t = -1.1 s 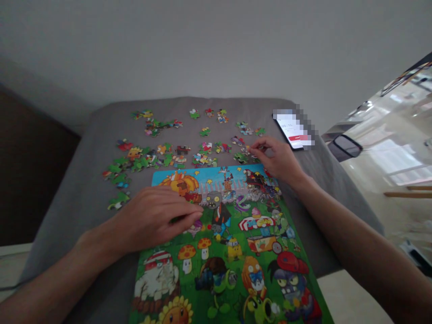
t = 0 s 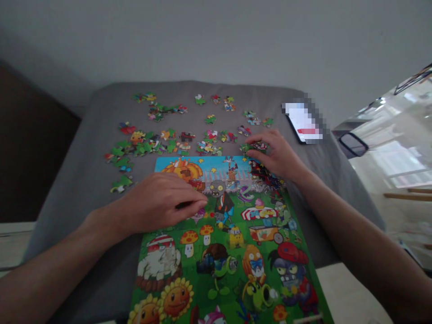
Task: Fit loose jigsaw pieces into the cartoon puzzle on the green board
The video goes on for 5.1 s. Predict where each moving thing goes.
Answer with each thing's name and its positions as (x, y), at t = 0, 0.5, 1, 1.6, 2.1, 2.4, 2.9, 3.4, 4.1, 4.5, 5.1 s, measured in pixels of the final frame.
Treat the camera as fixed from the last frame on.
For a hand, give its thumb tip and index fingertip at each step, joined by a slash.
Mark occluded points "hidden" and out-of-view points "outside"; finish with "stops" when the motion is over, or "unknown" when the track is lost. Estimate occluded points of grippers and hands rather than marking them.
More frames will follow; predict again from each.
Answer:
green and black jigsaw piece: (246, 148) (215, 269) (218, 245) (215, 255) (212, 261) (214, 262) (217, 262) (219, 264) (220, 265) (220, 264) (224, 257)
left hand: (204, 202)/(204, 206) (226, 243)/(212, 229) (218, 237)/(210, 251) (210, 263)/(205, 272) (203, 284)/(194, 280) (205, 287)/(193, 282) (207, 306)/(198, 286) (212, 301)/(201, 281) (212, 311)/(203, 282) (214, 312)/(203, 281) (205, 221)/(196, 225)
right hand: (248, 152)/(245, 146) (229, 284)/(224, 288) (220, 269)/(229, 248) (224, 251)/(217, 260) (227, 258)/(218, 268) (227, 257)/(218, 267) (228, 259)/(220, 269) (229, 259)/(221, 267) (232, 279)/(233, 270) (230, 279)/(233, 269) (253, 170)/(257, 181)

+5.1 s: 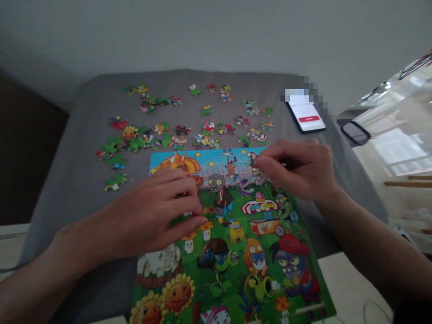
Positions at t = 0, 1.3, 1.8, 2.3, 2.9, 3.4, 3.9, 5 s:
red jigsaw piece: (229, 129) (229, 129) (229, 129) (229, 129) (284, 235) (287, 238) stops
left hand: (204, 216)/(195, 220) (188, 170)/(193, 152) (195, 165)/(201, 147) (192, 160)/(197, 146) (190, 159)/(196, 141) (193, 159)/(195, 141) (190, 159)/(195, 145) (192, 162)/(199, 147)
right hand: (253, 161)/(257, 173) (254, 138)/(247, 129) (259, 135)/(252, 121) (237, 130)/(233, 123) (290, 241)/(285, 237) (304, 282)/(288, 245) (301, 294)/(288, 229) (240, 125)/(239, 121)

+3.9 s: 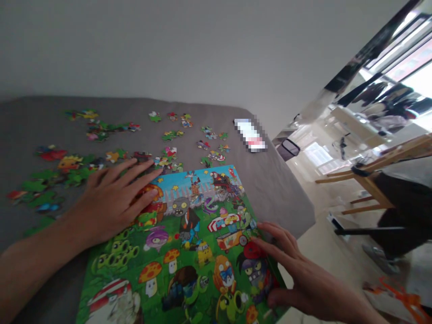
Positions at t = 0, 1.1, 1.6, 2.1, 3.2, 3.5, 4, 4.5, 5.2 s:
purple, red and white jigsaw piece: (204, 144) (204, 144) (204, 144) (204, 144) (204, 144) (203, 145) (209, 147) (212, 144) (243, 236)
left hand: (153, 188)/(159, 171) (155, 191)/(163, 174) (155, 191)/(162, 174) (154, 191)/(162, 174) (153, 190)/(162, 174) (154, 192)/(162, 175) (153, 190)/(162, 173) (156, 190)/(161, 172) (160, 197)/(169, 181)
right hand: (271, 303)/(252, 240) (203, 150)/(201, 146) (210, 162)/(211, 155) (212, 147)/(205, 140) (204, 152)/(203, 143) (204, 149)/(201, 142) (204, 151)/(208, 147) (209, 152)/(209, 138) (246, 249)/(234, 234)

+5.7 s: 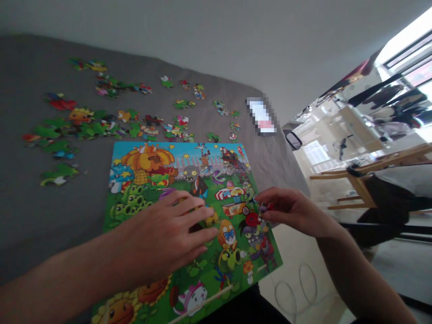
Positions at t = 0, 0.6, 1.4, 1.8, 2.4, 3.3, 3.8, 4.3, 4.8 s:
purple, red and white jigsaw piece: (263, 210) (261, 224) (256, 229) (257, 231) (257, 227) stops
red and white striped jigsaw piece: (234, 136) (234, 136) (234, 136) (234, 136) (234, 136) (234, 136) (239, 133) (242, 167) (242, 173)
left hand: (213, 244)/(220, 236) (210, 241)/(211, 234) (212, 238)/(213, 233) (214, 237)/(215, 232) (213, 236)/(214, 232) (207, 240)/(213, 228) (201, 228)/(214, 220) (193, 219)/(208, 217) (192, 218)/(207, 216)
right hand: (263, 218)/(256, 203) (260, 238)/(248, 219) (259, 244)/(246, 225) (259, 249)/(245, 229) (267, 232)/(255, 213) (236, 133)/(231, 128) (238, 135)/(239, 133) (241, 169)/(239, 166) (239, 170)/(230, 168)

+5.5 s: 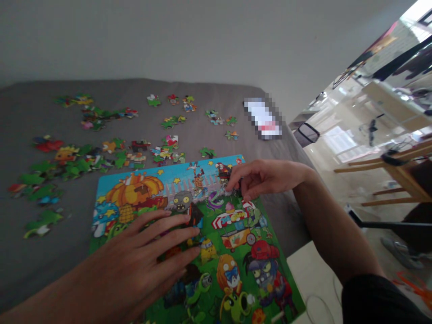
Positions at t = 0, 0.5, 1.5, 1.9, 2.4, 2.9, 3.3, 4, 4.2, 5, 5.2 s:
red and white striped jigsaw piece: (245, 203) (240, 204) (223, 219) stops
left hand: (182, 258)/(201, 253) (179, 258)/(200, 255) (184, 260)/(199, 254) (187, 260)/(198, 253) (184, 260)/(197, 253) (186, 263)/(196, 253) (183, 261)/(197, 252) (185, 266)/(197, 252) (185, 266)/(198, 254) (176, 253)/(194, 247) (176, 250)/(191, 245)
right hand: (245, 204)/(227, 195) (248, 208)/(225, 191) (219, 241)/(193, 220) (221, 238)/(197, 228) (221, 232)/(197, 219) (222, 230)/(197, 219) (221, 230)/(195, 220) (262, 132)/(265, 107) (262, 132)/(265, 107) (226, 125)/(223, 118) (215, 124)/(217, 122)

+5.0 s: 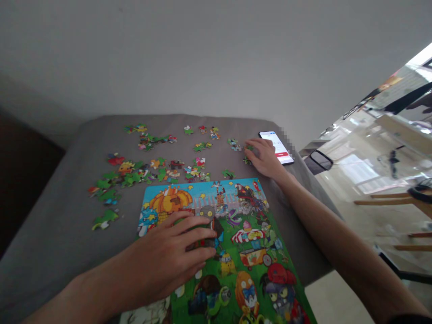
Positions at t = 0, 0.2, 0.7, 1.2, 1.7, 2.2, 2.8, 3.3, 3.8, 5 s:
blue and grey jigsaw piece: (236, 147) (234, 148) (246, 180) (243, 186) (245, 192) (236, 193) (236, 192) (230, 192) (230, 192) hidden
left hand: (206, 257)/(219, 255) (207, 254)/(218, 252) (201, 245)/(215, 244) (194, 245)/(215, 245) (196, 244)/(214, 244) (196, 246)/(215, 246) (195, 226)/(206, 224) (137, 167)/(145, 165) (207, 175)/(205, 173) (272, 232)/(275, 223)
right hand: (245, 151)/(242, 145) (236, 149)/(237, 148) (248, 185)/(239, 184) (246, 197)/(234, 183) (246, 196)/(247, 192) (236, 199)/(235, 192) (235, 197)/(236, 203) (233, 191)/(229, 189) (256, 162)/(250, 164) (252, 164)/(246, 166)

